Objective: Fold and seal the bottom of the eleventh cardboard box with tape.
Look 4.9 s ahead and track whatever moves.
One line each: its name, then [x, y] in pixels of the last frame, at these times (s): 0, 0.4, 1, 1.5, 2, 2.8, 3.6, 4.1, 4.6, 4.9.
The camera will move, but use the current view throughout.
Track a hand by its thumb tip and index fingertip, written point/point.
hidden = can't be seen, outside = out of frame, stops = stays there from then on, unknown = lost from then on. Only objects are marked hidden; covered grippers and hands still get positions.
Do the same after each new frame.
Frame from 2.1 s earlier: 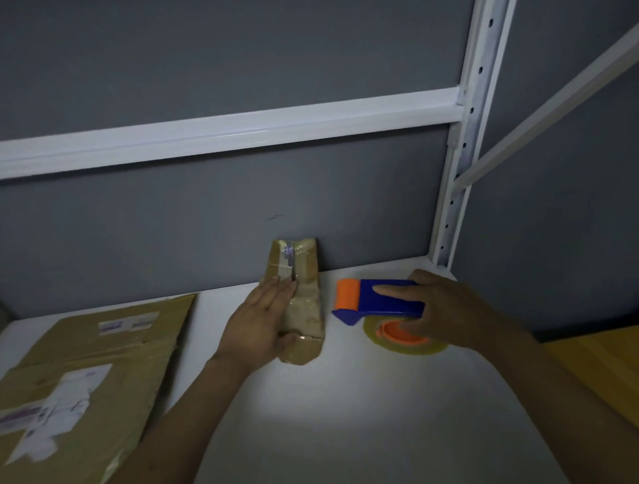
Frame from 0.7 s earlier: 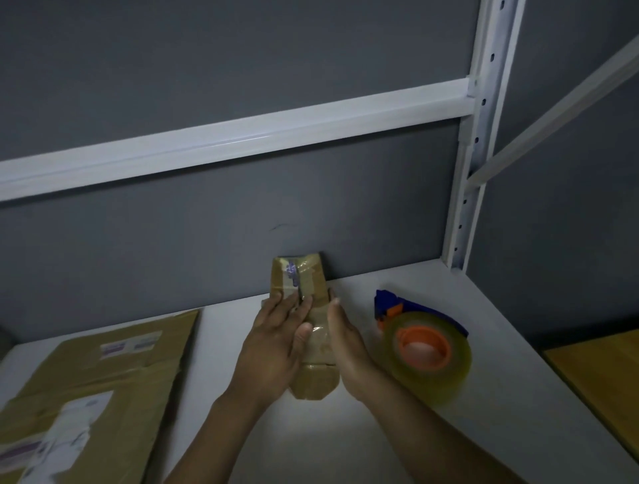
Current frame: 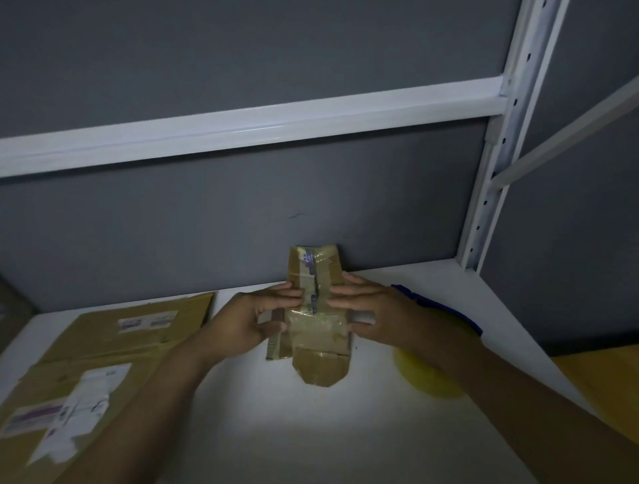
small narrow cardboard box: [316, 314] [315, 312] [314, 312] [317, 328] [306, 339] [316, 338] [322, 336] [325, 334] [323, 332] [317, 330]
left hand: [286, 323]/[303, 299] [310, 340]/[302, 304] [304, 312]/[305, 299] [314, 319]/[302, 308] [308, 338]/[269, 279] [307, 341]/[275, 321] [285, 351]/[251, 317] [265, 358]/[280, 335] [308, 330]/[259, 271] [254, 304]/[236, 267]
right hand: [342, 326]/[329, 290] [331, 333]/[325, 306] [336, 315]/[325, 309] [351, 288]/[338, 278] [323, 314]/[332, 276] [348, 306]/[347, 310] [384, 297]/[373, 312] [388, 283]/[383, 297] [373, 315]/[374, 294] [358, 351]/[367, 288]

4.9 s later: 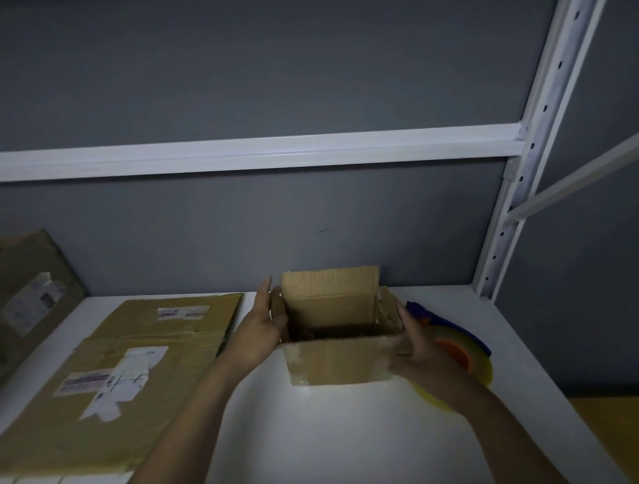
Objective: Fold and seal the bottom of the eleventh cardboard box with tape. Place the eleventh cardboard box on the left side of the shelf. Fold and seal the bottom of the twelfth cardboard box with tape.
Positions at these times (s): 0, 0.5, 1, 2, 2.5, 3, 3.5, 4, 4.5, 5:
small narrow cardboard box: [337, 333] [336, 331] [256, 336] [87, 295] [82, 297] [62, 281] [57, 304] stops
larger cardboard box with torn white labels: [135, 377] [135, 377] [135, 377] [135, 377] [135, 377] [135, 377] [138, 378] [142, 394] [175, 341] [276, 263]
left hand: [285, 302]/[272, 269] [317, 349]/[285, 305] [206, 373]/[175, 345] [8, 331]/outside [16, 305]/[2, 287] [17, 303]/[16, 276] [66, 417]/[77, 384] [54, 408]/[62, 392] [87, 299]/[115, 310] [184, 228]/[191, 247]
right hand: [374, 353]/[386, 300] [373, 326]/[378, 304] [295, 337]/[293, 316] [74, 265]/[100, 248] [48, 312]/[74, 272] [76, 315]/[89, 304] [48, 483]/[124, 403] outside/[146, 443] [124, 350]/[122, 326] [321, 277]/[321, 287]

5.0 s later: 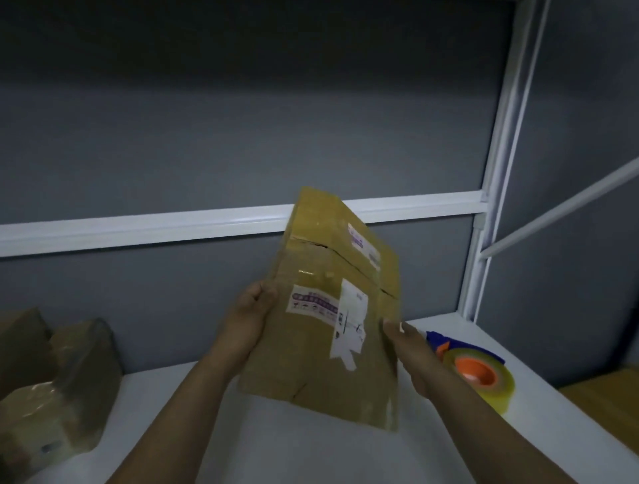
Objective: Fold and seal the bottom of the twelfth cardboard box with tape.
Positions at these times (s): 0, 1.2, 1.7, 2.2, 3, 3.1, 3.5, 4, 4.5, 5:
larger cardboard box with torn white labels: [332, 311] [410, 360] [409, 345] [404, 357] [399, 362] [402, 363] [409, 369] [383, 384] [394, 386] [383, 382]
left hand: [275, 287]/[284, 303] [420, 302]/[397, 266] [380, 312]/[354, 304] [344, 282]/[316, 266] [373, 312]/[353, 284] [360, 310]/[352, 288] [378, 342]/[354, 322] [375, 364]/[335, 337] [375, 344]/[350, 340] [342, 332]/[320, 317]
right hand: [385, 317]/[379, 327] [407, 290]/[409, 300] [428, 264]/[418, 268] [429, 292]/[422, 275] [422, 298]/[419, 271] [428, 291]/[420, 270] [431, 285]/[425, 286] [405, 336]/[392, 317] [412, 327]/[414, 291] [419, 350]/[408, 332]

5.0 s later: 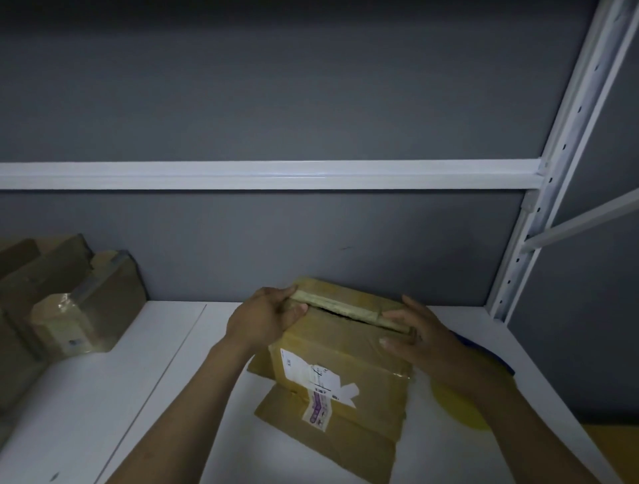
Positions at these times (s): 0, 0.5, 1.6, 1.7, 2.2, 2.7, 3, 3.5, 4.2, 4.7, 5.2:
larger cardboard box with torn white labels: [337, 361] [342, 363] [351, 362] [351, 362] [350, 354] [345, 345] [345, 345] [345, 345] [345, 345] [345, 353] [342, 353]
blue and orange tape dispenser with tape roll: [473, 381] [473, 381] [474, 353] [482, 321] [387, 271] [372, 270] [369, 270] [360, 272] [351, 287] [343, 292] [345, 288]
left hand: [306, 302]/[295, 282] [300, 308]/[286, 295] [384, 349]/[362, 303] [382, 350]/[363, 304] [341, 284]/[352, 287] [318, 242]/[333, 252] [323, 252]/[325, 254] [278, 261]/[282, 271] [268, 291]/[267, 295] [280, 298]/[266, 298] [326, 350]/[298, 274]
right hand: [381, 338]/[379, 316] [378, 342]/[377, 313] [493, 367]/[511, 370] [498, 339]/[522, 348] [405, 271]/[417, 252] [382, 272]/[385, 234] [379, 274]/[363, 229] [368, 277]/[355, 231] [356, 281]/[322, 259] [337, 289]/[307, 270] [335, 283]/[322, 266]

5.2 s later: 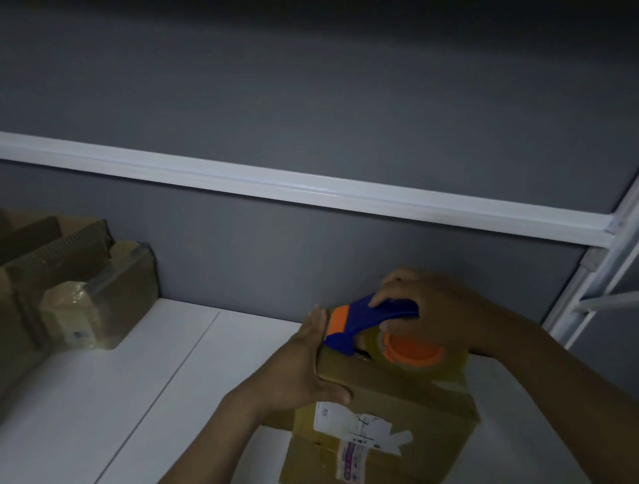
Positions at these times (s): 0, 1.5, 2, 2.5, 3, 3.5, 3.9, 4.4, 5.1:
larger cardboard box with torn white labels: [381, 409] [376, 401] [383, 399] [381, 395] [401, 394] [404, 391] [407, 385] [405, 386] [398, 395]
blue and orange tape dispenser with tape roll: [397, 336] [409, 338] [456, 352] [450, 350] [493, 390] [500, 411] [451, 425] [465, 448] [458, 440]
left hand: [359, 399]/[331, 303] [353, 404]/[338, 315] [355, 390]/[343, 311] [396, 411]/[380, 322] [396, 401]/[389, 318] [431, 421]/[422, 334] [425, 436]/[436, 339] [411, 427]/[428, 336] [422, 427]/[419, 332]
right hand: [379, 325]/[365, 302] [388, 330]/[376, 313] [445, 351]/[425, 321] [434, 340]/[419, 315] [496, 377]/[476, 340] [514, 406]/[495, 360] [473, 442]/[467, 383] [486, 472]/[485, 407] [476, 419]/[473, 394]

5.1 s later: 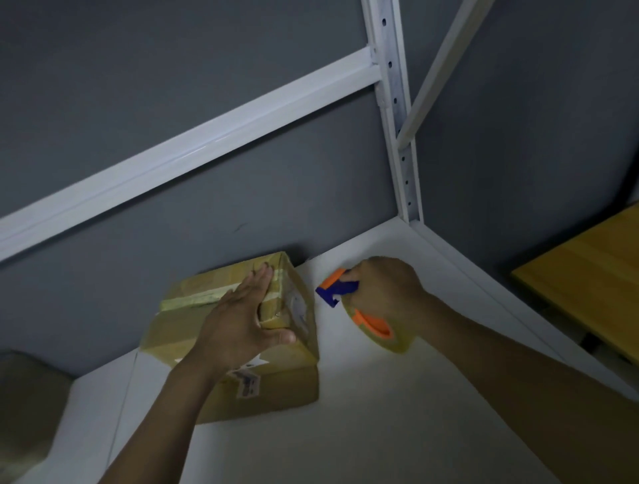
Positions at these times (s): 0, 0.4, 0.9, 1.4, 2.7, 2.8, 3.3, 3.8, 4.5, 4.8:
larger cardboard box with torn white labels: [235, 334] [227, 341] [224, 341] [225, 345] [240, 343] [238, 347] [239, 341] [228, 330] [237, 326] [234, 331]
blue and orange tape dispenser with tape roll: [365, 309] [372, 307] [380, 298] [388, 305] [388, 305] [388, 305] [389, 295] [378, 307] [389, 310] [366, 278]
left hand: [300, 333]/[268, 259] [295, 318]/[259, 265] [289, 321]/[267, 260] [275, 333]/[259, 266] [243, 366]/[232, 324] [255, 354]/[243, 324] [279, 321]/[259, 303] [302, 319]/[298, 294] [287, 301]/[248, 282] [336, 287]/[298, 250]
right hand: [345, 293]/[341, 275] [366, 291]/[360, 261] [376, 276]/[372, 268] [265, 279]/[262, 256] [277, 276]/[269, 257] [285, 280]/[274, 255] [408, 294]/[411, 294] [383, 299]/[402, 295] [400, 302]/[416, 305] [365, 274]/[385, 268]

